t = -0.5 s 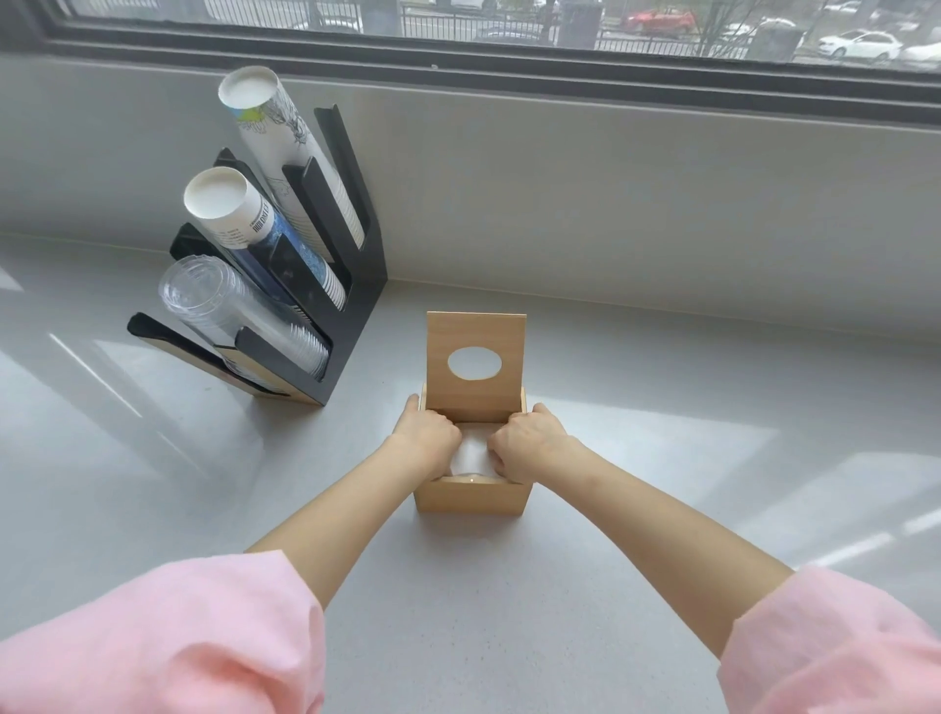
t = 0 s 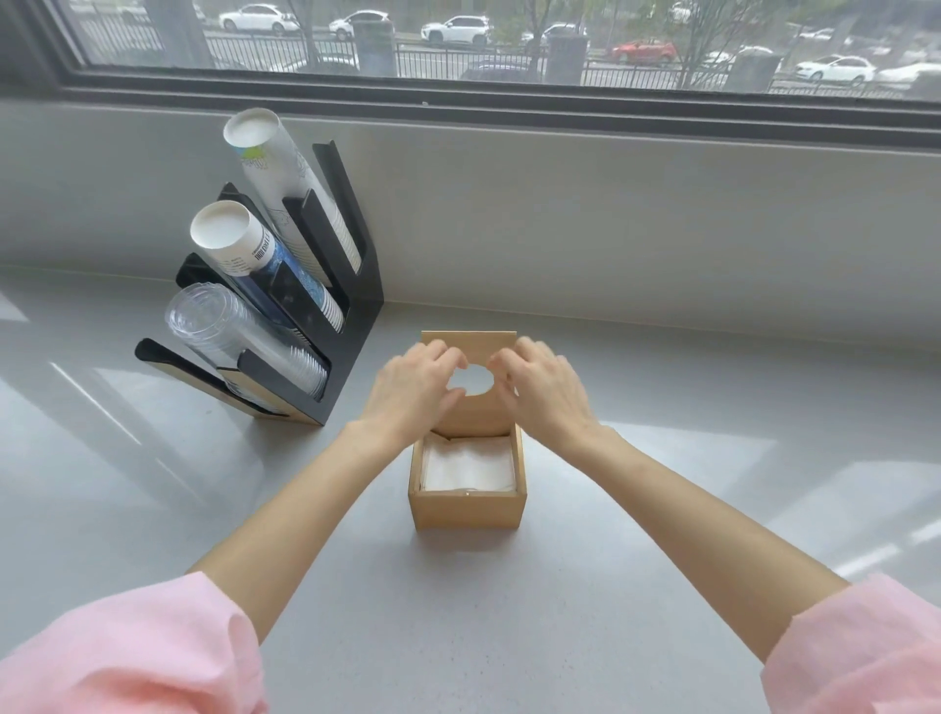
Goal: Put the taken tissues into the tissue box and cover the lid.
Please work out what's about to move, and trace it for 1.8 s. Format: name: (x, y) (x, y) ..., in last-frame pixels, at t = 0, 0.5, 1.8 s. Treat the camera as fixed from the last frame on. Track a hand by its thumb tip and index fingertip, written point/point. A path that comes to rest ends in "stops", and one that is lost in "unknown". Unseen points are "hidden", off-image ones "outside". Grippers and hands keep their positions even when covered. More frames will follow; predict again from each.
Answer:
wooden tissue box lid with oval hole: (470, 383) (470, 383) (468, 446)
left hand: (462, 379)/(460, 357) (454, 357)/(449, 319) (431, 486)/(450, 467)
right hand: (502, 368)/(494, 362) (500, 355)/(492, 325) (503, 493)/(484, 473)

